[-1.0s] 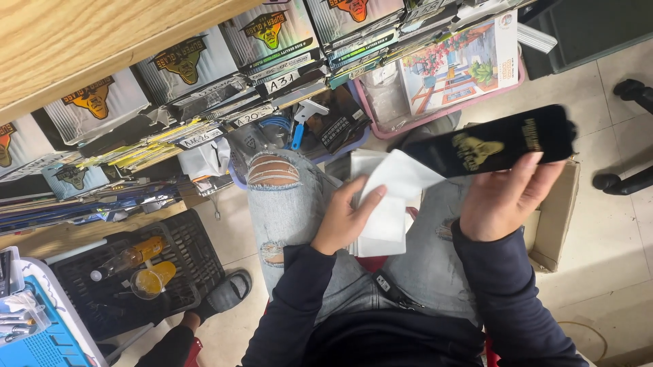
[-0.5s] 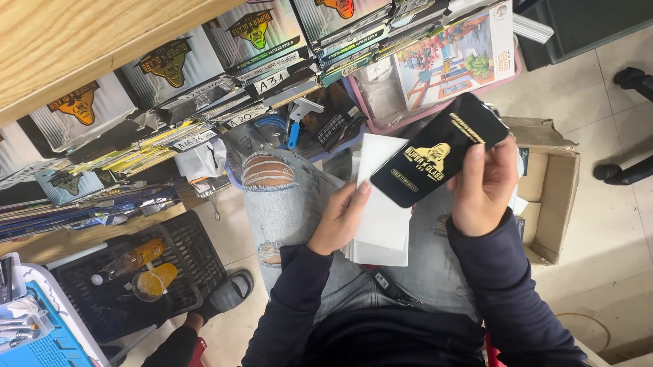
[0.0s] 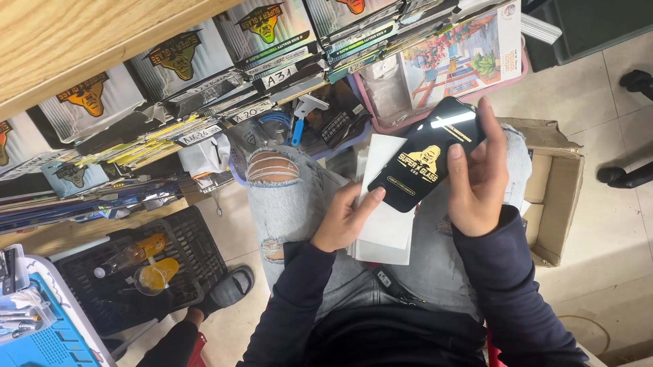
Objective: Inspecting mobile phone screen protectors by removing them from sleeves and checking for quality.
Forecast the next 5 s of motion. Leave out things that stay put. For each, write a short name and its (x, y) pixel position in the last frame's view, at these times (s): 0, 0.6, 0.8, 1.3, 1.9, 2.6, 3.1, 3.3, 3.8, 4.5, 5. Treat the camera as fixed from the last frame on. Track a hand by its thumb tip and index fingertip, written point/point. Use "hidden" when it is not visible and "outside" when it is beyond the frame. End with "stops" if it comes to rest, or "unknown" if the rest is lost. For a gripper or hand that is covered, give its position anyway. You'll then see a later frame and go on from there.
black screen protector with gold logo: (426, 154) (393, 131) (394, 129) (424, 152) (414, 141) (427, 150) (411, 139) (420, 144) (426, 153) (426, 151) (407, 136)
stack of white sleeves: (384, 200) (370, 187) (370, 186) (385, 198) (379, 192) (385, 197) (376, 191) (382, 193) (382, 199) (384, 199) (376, 190)
left hand: (383, 189)/(386, 208) (355, 178)/(364, 193) (358, 172)/(372, 186) (377, 191)/(381, 206) (369, 185)/(377, 197) (378, 189)/(380, 207) (368, 183)/(375, 198) (373, 187)/(378, 202) (381, 193)/(380, 212) (381, 192)/(384, 209) (367, 179)/(372, 198)
right hand: (462, 148)/(486, 107) (394, 189)/(373, 162) (396, 194)/(374, 176) (454, 154)/(469, 106) (404, 181)/(382, 174) (424, 168)/(431, 122) (388, 189)/(366, 169) (417, 174)/(391, 163) (428, 162)/(432, 118) (447, 157)/(432, 129) (397, 189)/(389, 149)

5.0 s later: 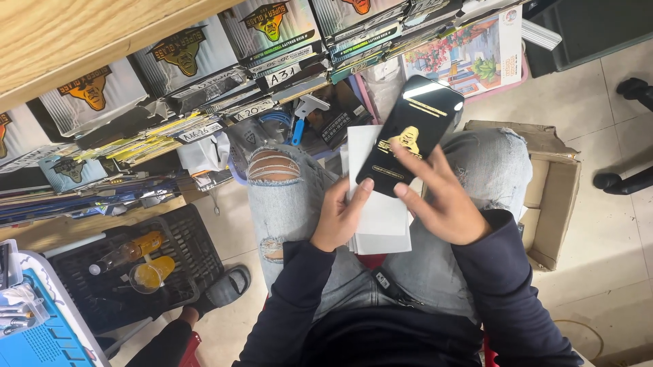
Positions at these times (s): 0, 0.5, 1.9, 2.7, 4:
black screen protector with gold logo: (409, 137) (395, 129) (414, 140) (416, 141) (427, 153)
left hand: (369, 179)/(373, 198) (358, 177)/(368, 189) (369, 186)/(375, 198) (374, 182)/(376, 203) (381, 193)/(381, 210)
right hand: (398, 190)/(392, 149) (399, 191)/(378, 182) (444, 163)/(421, 146) (395, 197)/(369, 177) (461, 159)/(447, 133)

